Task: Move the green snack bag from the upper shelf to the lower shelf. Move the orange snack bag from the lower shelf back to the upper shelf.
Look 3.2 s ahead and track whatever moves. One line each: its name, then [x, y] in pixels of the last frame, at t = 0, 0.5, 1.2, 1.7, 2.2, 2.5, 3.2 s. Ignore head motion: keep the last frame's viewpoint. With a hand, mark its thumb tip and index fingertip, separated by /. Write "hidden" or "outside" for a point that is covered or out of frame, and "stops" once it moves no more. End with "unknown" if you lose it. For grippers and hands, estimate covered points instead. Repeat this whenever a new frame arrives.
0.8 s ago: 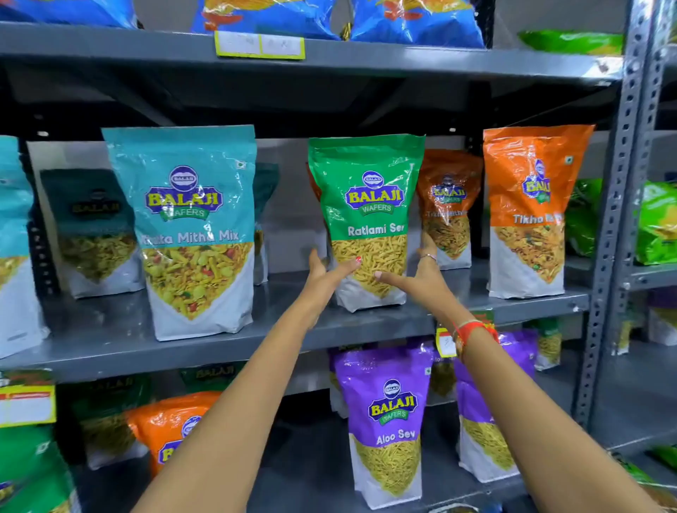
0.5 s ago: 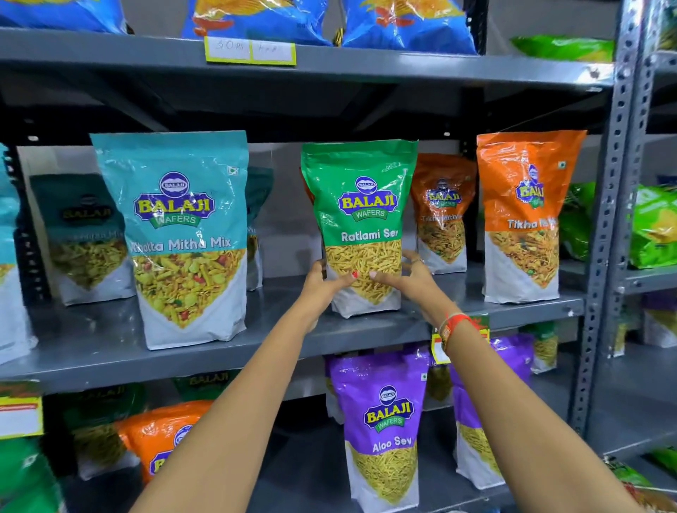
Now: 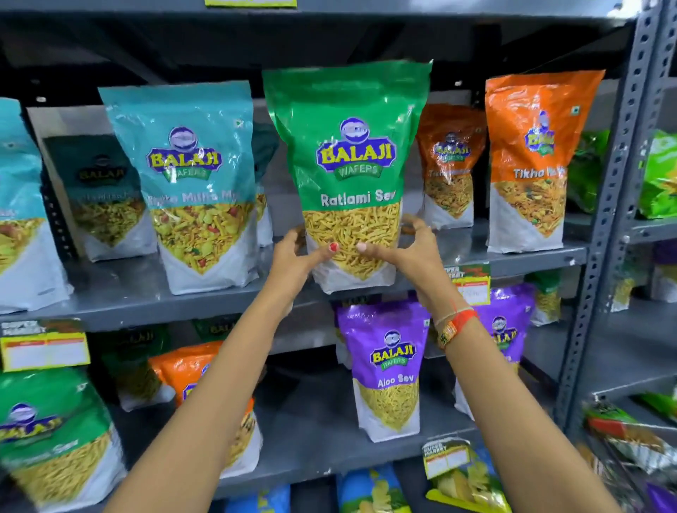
green Balaji Ratlami Sev bag: [350, 175] [332, 290] [300, 389] [296, 379] stops
orange Balaji Tikha Mitha bag: [206, 402] [206, 402] [206, 402] [206, 402] [217, 395] [183, 405] [218, 290]
left hand: [338, 244]/[320, 227] [305, 365]/[289, 332] [288, 443]/[278, 415] [226, 456]/[225, 446] [213, 443]/[199, 420] [176, 459]/[163, 437] [220, 365]/[214, 340]
right hand: [359, 248]/[390, 221] [329, 369]/[369, 324] [298, 439]/[329, 405] [285, 448]/[314, 418] [220, 450]/[251, 417] [193, 465]/[222, 428] [246, 369]/[276, 326]

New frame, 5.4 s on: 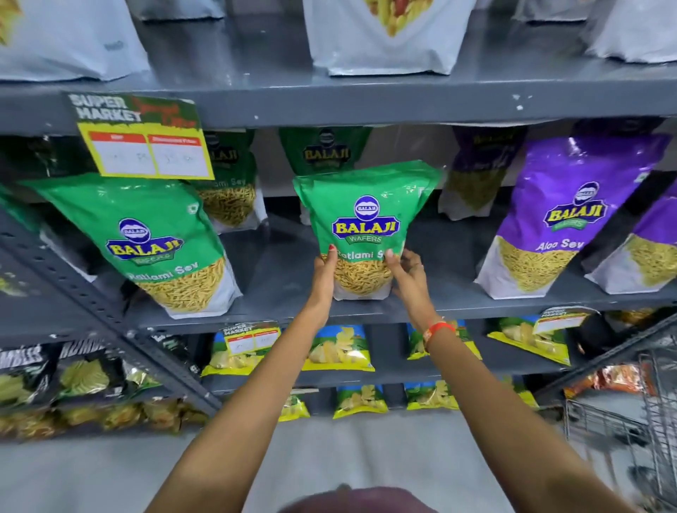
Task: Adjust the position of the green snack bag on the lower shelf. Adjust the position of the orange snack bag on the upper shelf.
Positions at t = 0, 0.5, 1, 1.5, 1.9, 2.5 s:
green Balaji Ratlami Sev bag: [364, 232] [319, 238] [319, 239] [342, 228] stops
orange Balaji Tikha Mitha bag: [603, 21] [603, 21] [603, 21] [603, 21] outside outside
left hand: [335, 246]/[337, 249] [289, 257]/[290, 258] [293, 262]/[280, 256] [506, 178]/[494, 128] outside outside
right hand: [384, 253]/[390, 251] [342, 260]/[349, 258] [354, 260]/[364, 253] [588, 161]/[607, 143] outside outside

